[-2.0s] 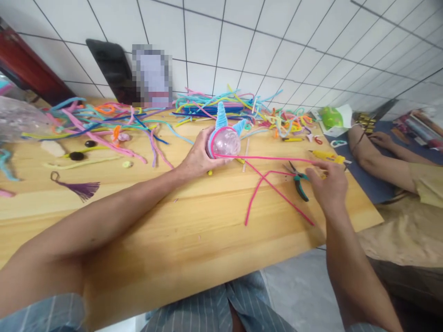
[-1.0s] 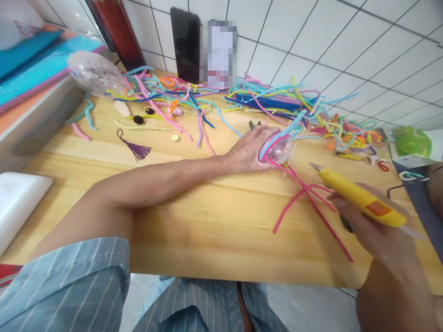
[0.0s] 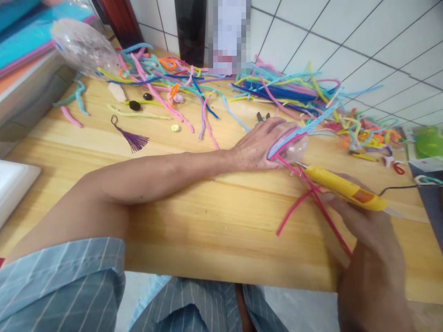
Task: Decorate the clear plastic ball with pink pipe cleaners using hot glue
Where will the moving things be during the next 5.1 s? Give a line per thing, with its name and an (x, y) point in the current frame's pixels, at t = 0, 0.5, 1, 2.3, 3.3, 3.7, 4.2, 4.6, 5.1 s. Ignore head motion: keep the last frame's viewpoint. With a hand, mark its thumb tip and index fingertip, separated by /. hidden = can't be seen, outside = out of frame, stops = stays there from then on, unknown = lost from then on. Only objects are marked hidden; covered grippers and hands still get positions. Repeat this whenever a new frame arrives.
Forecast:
clear plastic ball with pipe cleaner decorations: (290, 146) (297, 136) (300, 138) (289, 147) (290, 149) (291, 149) (291, 147) stops
yellow hot glue gun: (344, 189) (341, 185) (333, 187) (355, 161) stops
hot pink pipe cleaner: (302, 176) (307, 192) (302, 190) (308, 183) (281, 168) (278, 168) (288, 165) (296, 169) (300, 171)
left hand: (285, 169)/(297, 130) (292, 163)/(301, 116) (292, 168)/(300, 120) (284, 166)/(295, 129) (288, 166)/(299, 134) (290, 169)/(297, 131) (289, 168)/(299, 132) (288, 170)/(297, 130) (287, 161)/(298, 133)
right hand: (316, 192)/(319, 180) (311, 195)/(311, 188) (301, 195)/(302, 188) (343, 170)/(360, 181) (278, 172)/(278, 184) (278, 174)/(277, 187) (286, 168)/(284, 170) (286, 163)/(282, 166) (288, 163)/(285, 167)

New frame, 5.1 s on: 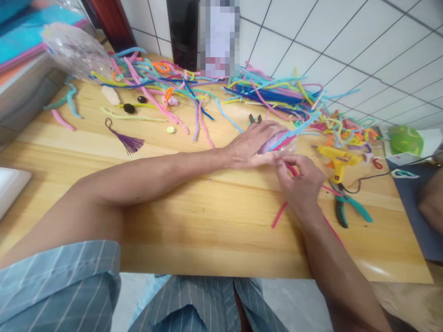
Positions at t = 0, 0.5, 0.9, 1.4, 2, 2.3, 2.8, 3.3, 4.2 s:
hot pink pipe cleaner: (291, 168) (288, 166) (264, 160) (253, 186) (281, 195) stops
left hand: (278, 159)/(287, 133) (280, 144)/(284, 134) (279, 142)/(285, 131) (281, 141)/(288, 132) (284, 151)/(287, 130) (279, 143)/(288, 132) (269, 160)/(289, 131) (266, 164)/(288, 132) (270, 160)/(289, 135)
right hand: (280, 161)/(277, 164) (278, 160)/(274, 162) (269, 167)/(264, 168) (261, 176)/(263, 178) (268, 162)/(290, 141) (268, 161)/(287, 137) (269, 161)/(290, 137) stops

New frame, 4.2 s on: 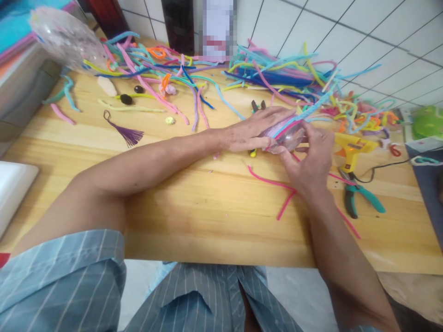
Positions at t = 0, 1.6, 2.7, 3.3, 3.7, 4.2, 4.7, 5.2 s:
clear plastic ball with pipe cleaner decorations: (288, 135) (281, 140) stops
yellow hot glue gun: (354, 146) (354, 146) (351, 145) (365, 154) (340, 157) (331, 155) stops
left hand: (275, 149)/(295, 121) (284, 133)/(290, 123) (283, 133)/(290, 124) (282, 133)/(292, 123) (286, 131)/(295, 125) (285, 148)/(296, 123) (282, 155)/(297, 123) (284, 141)/(298, 124)
right hand: (273, 149)/(298, 121) (270, 155)/(290, 128) (332, 155)/(346, 161) (333, 164)/(337, 155) (332, 163)/(327, 151) (325, 161)/(320, 151) (322, 163)/(322, 155) (322, 160)/(323, 154)

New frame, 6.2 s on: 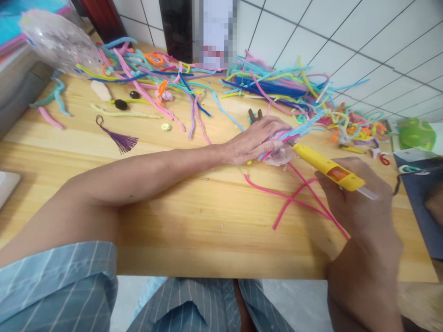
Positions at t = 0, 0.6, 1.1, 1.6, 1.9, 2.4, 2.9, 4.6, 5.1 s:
yellow hot glue gun: (329, 168) (327, 169) (325, 170) (325, 169) (326, 170) hidden (325, 170) (339, 169) (364, 147)
right hand: (317, 172)/(319, 167) (317, 172)/(320, 168) (318, 174)/(321, 170) (318, 175)/(322, 171) (319, 174)/(324, 171) (318, 174)/(324, 170) (318, 174)/(324, 170) (324, 173)/(331, 173) (340, 158)/(342, 155)

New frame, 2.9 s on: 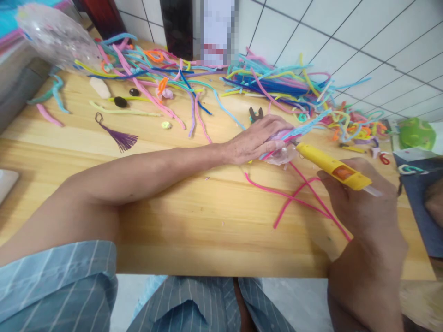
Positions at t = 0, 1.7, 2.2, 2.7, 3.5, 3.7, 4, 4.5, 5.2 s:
yellow hot glue gun: hidden (346, 166) (367, 146) (342, 150) stops
right hand: (319, 173)/(325, 169) (325, 172)/(332, 172) (340, 157)/(342, 154) (342, 163)/(342, 165) (288, 154)/(288, 135) (277, 159)/(288, 135) (270, 158)/(290, 135) stops

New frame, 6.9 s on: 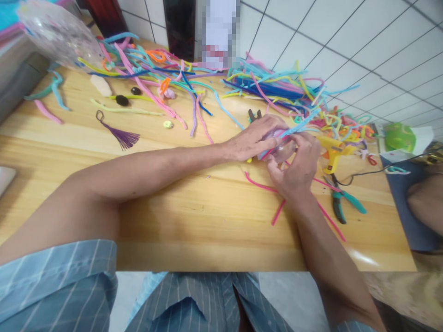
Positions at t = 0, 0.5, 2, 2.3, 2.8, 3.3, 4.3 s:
left hand: (282, 143)/(291, 135) (282, 143)/(289, 135) (280, 146)/(289, 134) (279, 148)/(287, 135) (279, 150)/(289, 137) stops

